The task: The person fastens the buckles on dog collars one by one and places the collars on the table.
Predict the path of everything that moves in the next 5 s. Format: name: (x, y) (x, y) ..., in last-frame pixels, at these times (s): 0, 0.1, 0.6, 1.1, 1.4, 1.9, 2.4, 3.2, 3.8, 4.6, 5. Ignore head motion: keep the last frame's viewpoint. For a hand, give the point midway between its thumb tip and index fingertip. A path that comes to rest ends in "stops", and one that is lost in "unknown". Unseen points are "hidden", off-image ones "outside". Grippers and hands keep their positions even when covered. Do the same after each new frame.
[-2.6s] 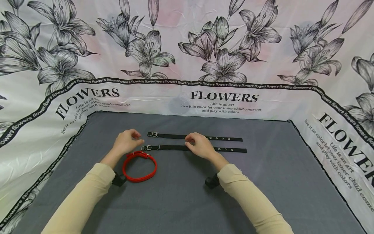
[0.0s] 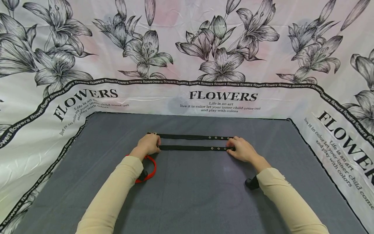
black dog collar with metal buckle: (193, 148) (193, 148) (192, 146) (193, 140) (193, 139) (193, 140) (194, 138) (189, 142) (187, 147) (188, 158) (191, 161)
left hand: (163, 149) (163, 149) (162, 147) (162, 140) (159, 138) (151, 139) (150, 134) (153, 129) (159, 127) (176, 127) (180, 131)
right hand: (230, 149) (229, 149) (230, 145) (231, 142) (231, 140) (235, 141) (239, 136) (228, 132) (218, 132) (204, 135) (203, 134)

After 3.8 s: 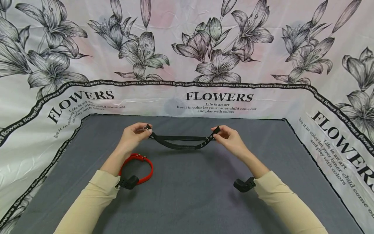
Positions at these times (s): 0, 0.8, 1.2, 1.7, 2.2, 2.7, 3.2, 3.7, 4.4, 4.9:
black dog collar with metal buckle: (183, 148) (185, 159) (188, 163) (187, 164) (187, 164) (187, 162) (187, 161) (188, 161) (187, 162) (187, 164)
left hand: (156, 129) (173, 129) (176, 132) (180, 137) (185, 140) (187, 139) (187, 138) stops
right hand: (215, 133) (201, 136) (199, 135) (194, 141) (191, 143) (191, 141) (191, 141) (191, 140) stops

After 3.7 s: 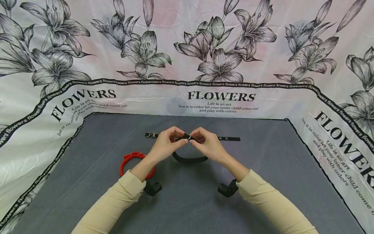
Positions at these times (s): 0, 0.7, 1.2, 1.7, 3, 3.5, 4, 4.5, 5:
black dog collar with metal buckle: (189, 160) (189, 162) (189, 163) (189, 163) (185, 167) (187, 164) (185, 162) (182, 159) (179, 157)
left hand: (189, 138) (187, 137) (188, 135) (187, 134) (184, 130) (187, 135) stops
right hand: (193, 139) (192, 137) (192, 137) (190, 137) (190, 137) (194, 134) (196, 130) (192, 132) (192, 139)

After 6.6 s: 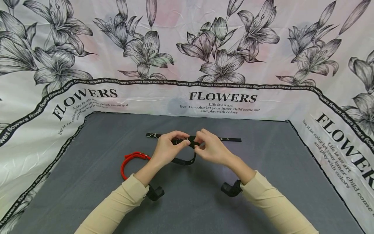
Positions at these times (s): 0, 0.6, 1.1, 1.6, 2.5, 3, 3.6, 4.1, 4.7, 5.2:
left hand: (192, 139) (194, 142) (189, 137) (179, 127) (183, 128) (190, 138) (191, 139) (191, 139) (192, 138) (189, 135)
right hand: (200, 146) (197, 147) (194, 144) (196, 142) (192, 139) (194, 137) (193, 136) (192, 138) (194, 137) (197, 133)

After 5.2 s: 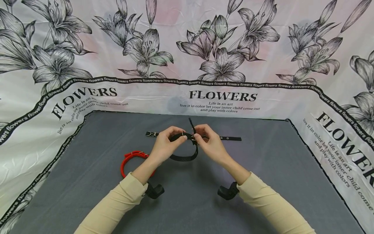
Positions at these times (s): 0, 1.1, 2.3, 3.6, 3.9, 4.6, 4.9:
black dog collar with metal buckle: (183, 159) (183, 160) (182, 161) (183, 165) stops
right hand: (197, 132) (197, 131) (194, 140) (195, 140) (193, 141) (190, 142) (193, 142)

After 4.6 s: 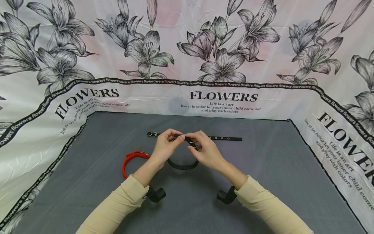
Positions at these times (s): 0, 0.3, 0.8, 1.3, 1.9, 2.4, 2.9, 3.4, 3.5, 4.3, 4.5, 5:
black dog collar with metal buckle: (183, 167) (182, 165) (185, 172) (185, 173) (185, 174) (185, 177) (187, 179) stops
left hand: (187, 135) (184, 134) (183, 141) (180, 144) (179, 148) (180, 152) (183, 153) (182, 153) (181, 151) (171, 135) (171, 133) (166, 132)
right hand: (190, 142) (193, 142) (195, 142) (196, 144) (195, 148) (196, 152) (198, 154) (197, 155) (197, 154) (213, 139) (215, 138) (224, 136)

